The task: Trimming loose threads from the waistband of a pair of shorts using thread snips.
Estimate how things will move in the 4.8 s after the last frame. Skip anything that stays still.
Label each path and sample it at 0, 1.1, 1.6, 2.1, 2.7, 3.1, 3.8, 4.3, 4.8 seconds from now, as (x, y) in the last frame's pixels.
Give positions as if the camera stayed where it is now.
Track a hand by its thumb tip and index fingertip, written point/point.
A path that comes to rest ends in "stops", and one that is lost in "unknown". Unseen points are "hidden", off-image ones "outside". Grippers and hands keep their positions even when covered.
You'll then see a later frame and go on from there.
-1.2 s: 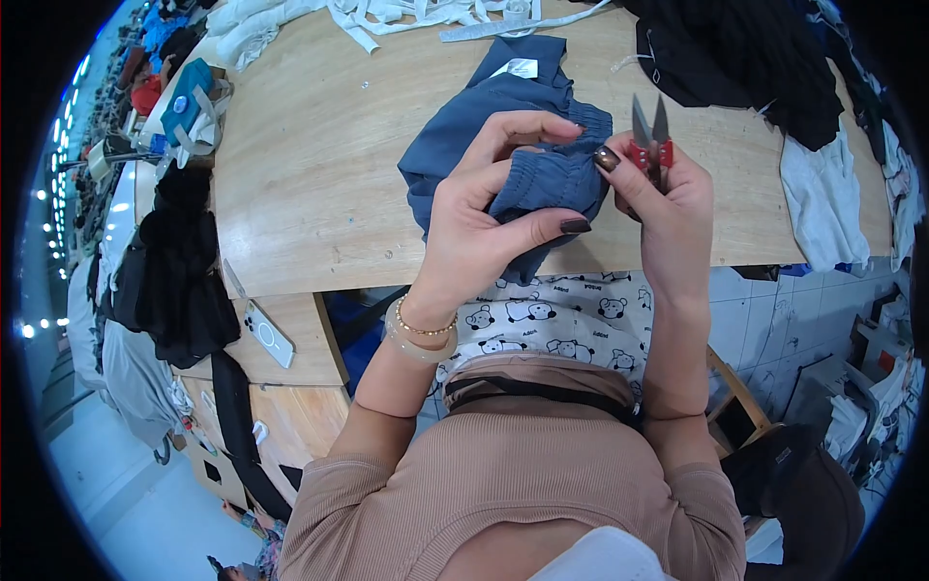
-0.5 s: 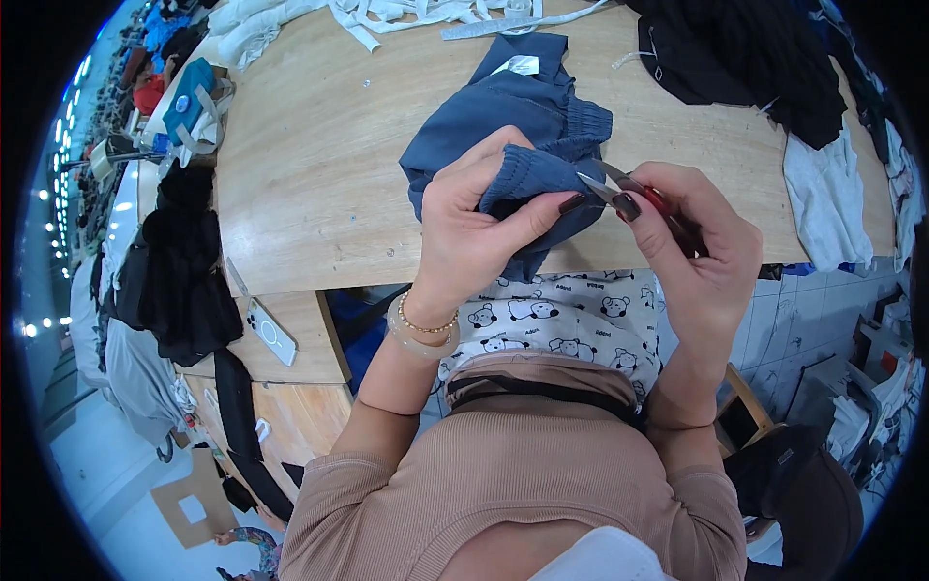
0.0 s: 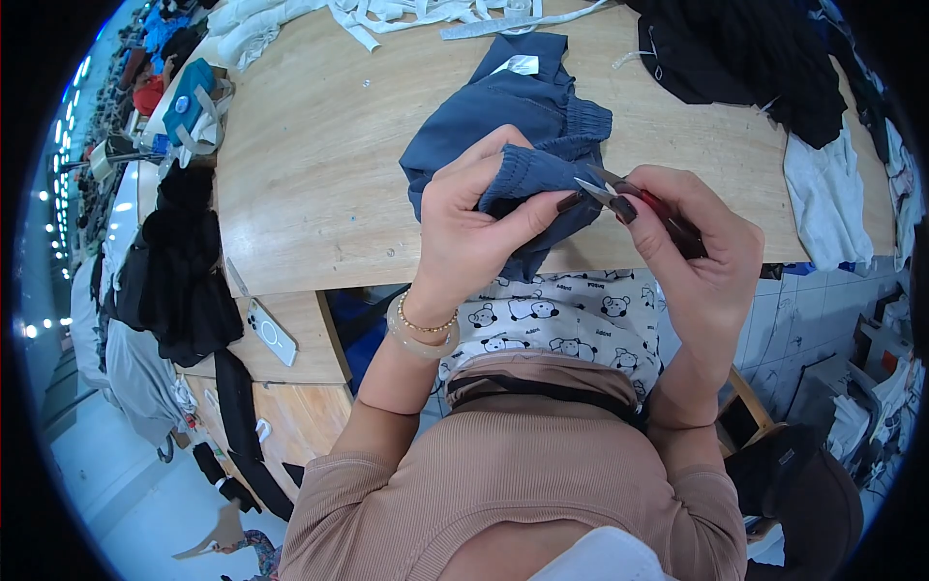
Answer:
red-handled thread snips: (644, 203) (669, 183) (649, 200) (643, 198) (726, 147) (652, 160) (642, 209) (640, 207) (633, 193)
left hand: (566, 203)/(567, 179) (577, 196)/(574, 179) (575, 191)/(571, 171) (573, 192)/(569, 171) (574, 195)/(570, 181) (575, 220)/(573, 186) (562, 204)/(555, 184) (559, 201)/(564, 180) (570, 208)/(571, 186)
right hand: (631, 208)/(632, 182) (674, 179)/(664, 156) (634, 204)/(640, 174) (630, 204)/(632, 175) (675, 175)/(683, 121) (606, 175)/(605, 159) (622, 214)/(626, 189) (622, 214)/(626, 188) (618, 200)/(621, 178)

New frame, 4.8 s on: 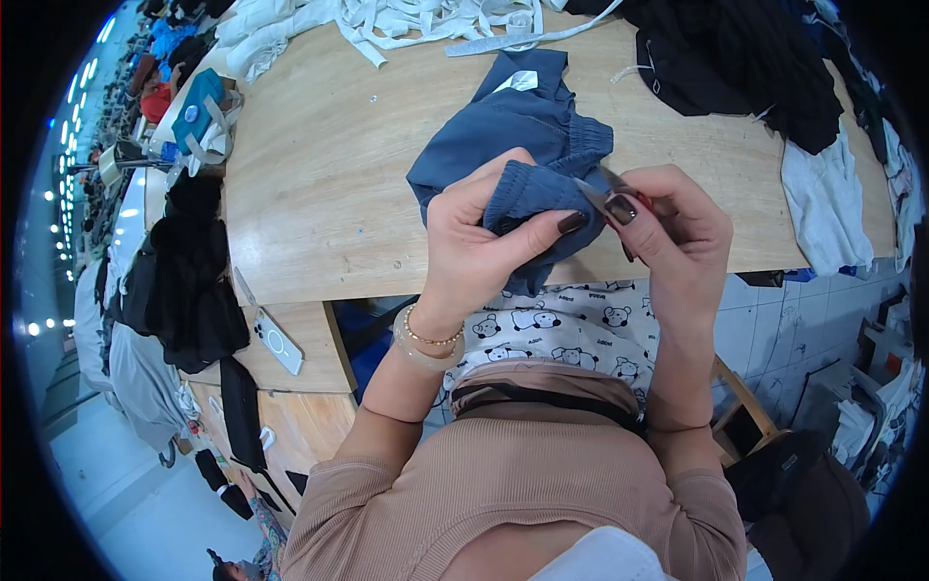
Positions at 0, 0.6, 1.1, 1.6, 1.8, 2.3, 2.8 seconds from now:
red-handled thread snips: (627, 205) (638, 215) (634, 210) (700, 172) (653, 184) (645, 176) (626, 180)
left hand: (568, 220)/(569, 199) (560, 206)/(560, 189) (561, 206)/(561, 186) (564, 207)/(560, 188) (563, 210)/(555, 183) (564, 221)/(560, 184) (559, 222)/(557, 194)
right hand: (614, 211)/(616, 190) (626, 219)/(630, 193) (617, 214)/(622, 190) (647, 193)/(656, 144) (595, 202)/(602, 176) (593, 193)/(594, 175) (594, 195)/(597, 170)

